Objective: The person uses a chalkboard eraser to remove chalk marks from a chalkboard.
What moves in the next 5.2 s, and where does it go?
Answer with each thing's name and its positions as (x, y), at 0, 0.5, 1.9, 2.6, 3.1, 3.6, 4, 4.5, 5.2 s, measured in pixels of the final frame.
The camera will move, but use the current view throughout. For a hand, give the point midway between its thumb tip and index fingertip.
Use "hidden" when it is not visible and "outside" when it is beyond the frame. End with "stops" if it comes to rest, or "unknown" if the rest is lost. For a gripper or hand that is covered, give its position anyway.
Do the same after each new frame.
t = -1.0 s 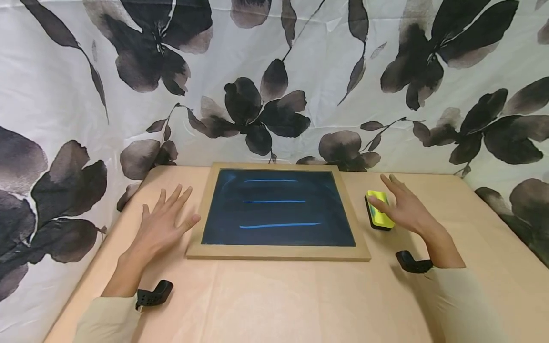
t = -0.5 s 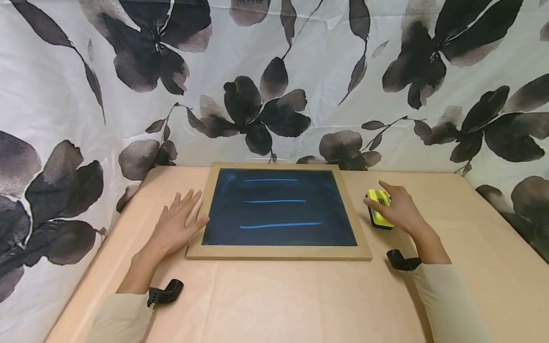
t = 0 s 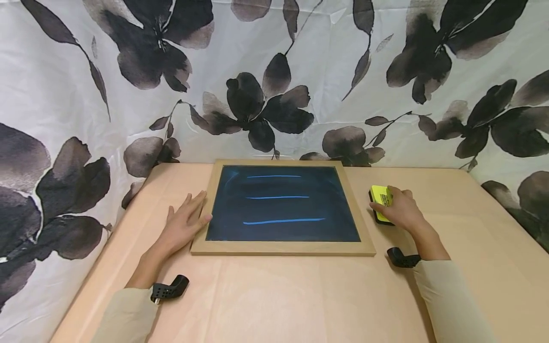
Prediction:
yellow chalkboard eraser: (383, 204) (383, 203) (335, 184) (323, 181) (318, 179) (306, 176) (297, 175) (287, 175) (274, 175)
right hand: (388, 195) (391, 199) (344, 182) (333, 179) (327, 176) (314, 173) (305, 172) (294, 172) (282, 173)

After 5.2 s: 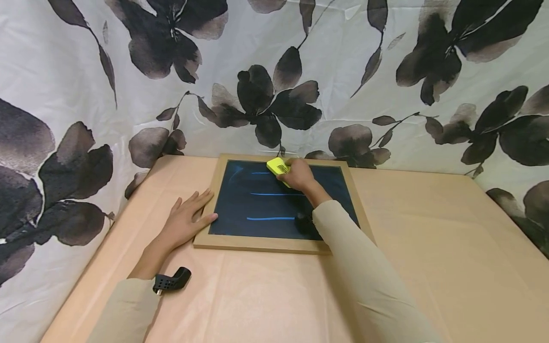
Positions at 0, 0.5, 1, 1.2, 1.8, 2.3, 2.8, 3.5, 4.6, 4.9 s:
yellow chalkboard eraser: (280, 171) (268, 170) (263, 170) (263, 170) (293, 175) (325, 175) (308, 173) (282, 171) (261, 172) (258, 175)
right hand: (288, 170) (277, 170) (271, 170) (271, 171) (301, 173) (330, 172) (312, 169) (288, 168) (267, 170) (265, 173)

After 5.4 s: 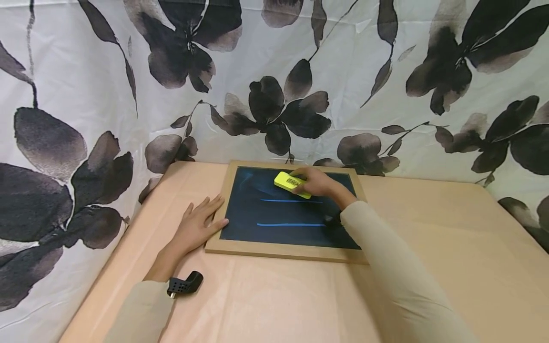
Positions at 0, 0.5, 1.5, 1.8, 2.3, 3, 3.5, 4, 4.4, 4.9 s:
yellow chalkboard eraser: (293, 185) (329, 188) (334, 196) (329, 196) (317, 194) (301, 190) (289, 189) (274, 188) (262, 188) (257, 191)
right hand: (298, 182) (335, 186) (340, 194) (334, 194) (322, 192) (306, 187) (294, 185) (280, 184) (268, 185) (262, 189)

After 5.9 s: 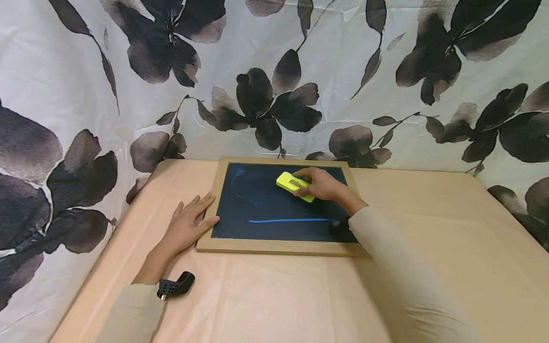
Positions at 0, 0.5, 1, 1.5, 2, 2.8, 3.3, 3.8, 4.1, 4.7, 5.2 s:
yellow chalkboard eraser: (295, 187) (323, 184) (331, 184) (328, 186) (308, 185) (264, 187) (241, 197) (256, 191) (284, 187) (325, 197) (326, 198)
right hand: (299, 184) (328, 181) (337, 181) (333, 184) (314, 181) (270, 185) (245, 195) (259, 190) (288, 184) (329, 195) (330, 196)

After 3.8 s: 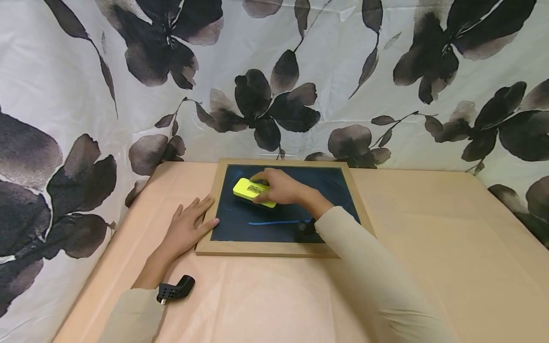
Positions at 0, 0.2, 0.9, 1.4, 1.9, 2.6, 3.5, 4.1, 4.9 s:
yellow chalkboard eraser: (255, 192) (283, 188) (325, 197) (325, 198) (325, 200) (313, 205) (274, 207) (246, 209) (296, 214)
right hand: (258, 191) (287, 185) (329, 195) (330, 196) (329, 197) (318, 202) (278, 205) (250, 208) (300, 212)

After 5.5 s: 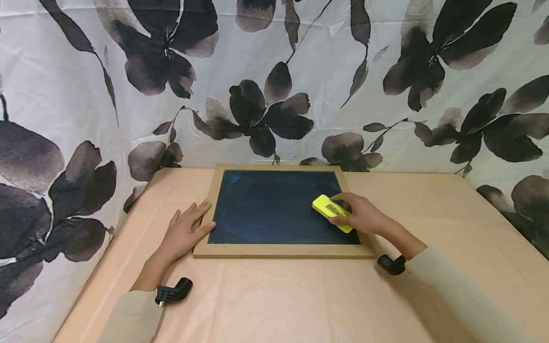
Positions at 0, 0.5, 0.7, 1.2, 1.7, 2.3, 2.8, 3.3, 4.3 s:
yellow chalkboard eraser: (333, 213) (330, 214) (325, 214) (292, 214) (264, 217) (240, 227) (244, 233) (266, 224) (384, 204)
right hand: (337, 210) (334, 211) (328, 210) (297, 210) (267, 214) (242, 226) (246, 234) (271, 223) (391, 199)

